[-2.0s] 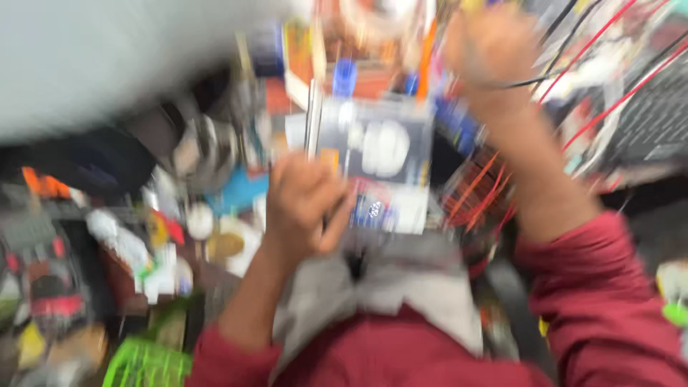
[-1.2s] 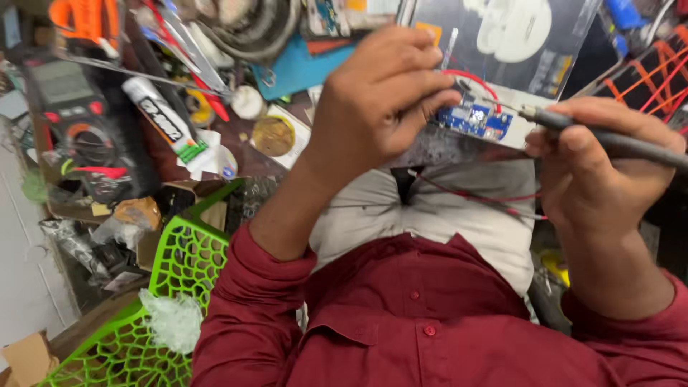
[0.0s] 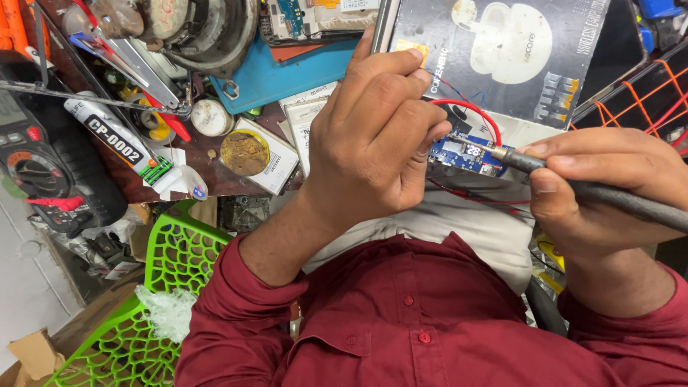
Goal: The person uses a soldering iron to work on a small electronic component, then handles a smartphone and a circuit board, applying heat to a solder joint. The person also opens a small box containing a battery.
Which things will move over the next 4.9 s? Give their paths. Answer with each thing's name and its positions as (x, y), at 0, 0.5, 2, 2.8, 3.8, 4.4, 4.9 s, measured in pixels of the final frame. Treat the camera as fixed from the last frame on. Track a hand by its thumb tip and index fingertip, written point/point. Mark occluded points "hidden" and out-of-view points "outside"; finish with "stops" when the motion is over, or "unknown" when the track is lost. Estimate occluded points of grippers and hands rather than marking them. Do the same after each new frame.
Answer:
soldering iron: (581, 187) (577, 185) (579, 187) (580, 189) (597, 182) (612, 169) (634, 132)
left hand: (451, 122)/(432, 115) (455, 119)/(434, 115) (450, 123)/(430, 116) (447, 123)/(429, 117) (443, 119)/(428, 111) (430, 110)/(416, 102) (401, 105)/(407, 87)
right hand: (533, 166)/(560, 158) (538, 164)/(561, 156) (531, 166)/(557, 158) (526, 167)/(553, 160) (567, 171)/(600, 154) (592, 166)/(622, 143) (651, 148)/(653, 124)

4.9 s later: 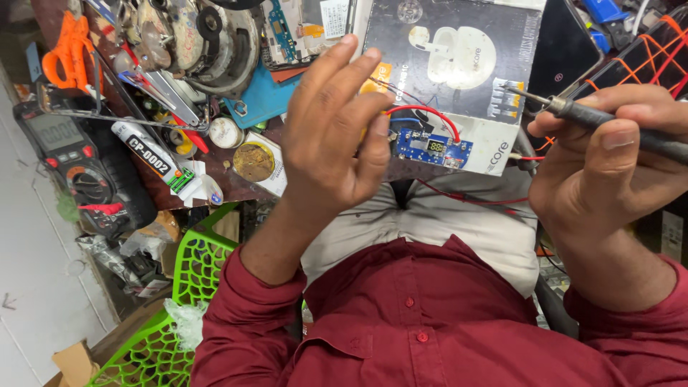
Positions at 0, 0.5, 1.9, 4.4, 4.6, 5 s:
soldering iron: (607, 124) (621, 116) hidden hidden hidden hidden
left hand: (382, 109)/(385, 93) (412, 98)/(396, 93) (423, 84)/(415, 76) (427, 85)/(432, 65) (424, 78)/(427, 54) (349, 87)/(323, 51)
right hand: (622, 136)/(626, 115) (639, 133)/(644, 112) unknown

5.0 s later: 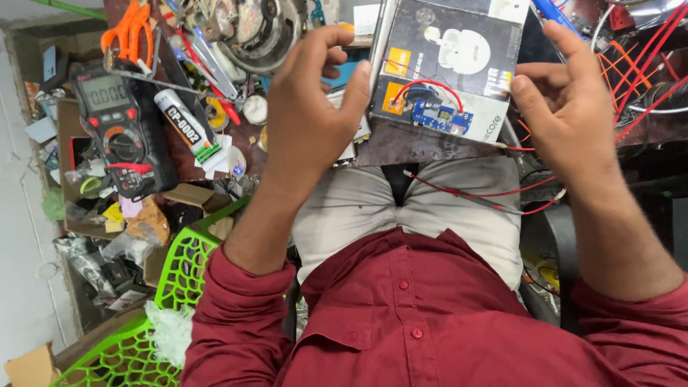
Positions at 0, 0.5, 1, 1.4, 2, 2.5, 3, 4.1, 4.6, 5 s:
black and white earbuds box: (449, 62) (452, 71) (509, 96) (445, 120) (414, 111) (396, 103) (385, 99) (366, 90) (360, 94) (359, 101)
white-edged smartphone: (381, 45) (385, 36) (384, 61) (363, 63) hidden hidden hidden (342, 55) stops
small blue circuit board: (442, 117) (441, 124) (441, 139) (410, 133) hidden hidden hidden hidden hidden hidden
silver and yellow battery: hidden hidden hidden hidden (439, 115) (412, 108) (416, 112) stops
left hand: (371, 71)/(352, 40) (388, 55)/(383, 42) (384, 76)/(377, 41) (367, 55)/(368, 69) (350, 49)/(336, 61) (345, 61)/(348, 29) (328, 90)/(332, 54) (399, 168)/(384, 125) (400, 179)/(393, 112) (402, 188)/(400, 115)
right hand: (519, 84)/(550, 31) (499, 97)/(514, 62) (514, 133)/(544, 148) (455, 147)/(452, 167) (379, 161)/(385, 167) (361, 170)/(380, 162) (366, 171)/(343, 160) (417, 139)/(435, 93) (419, 148)/(435, 84) (420, 151)/(447, 124)

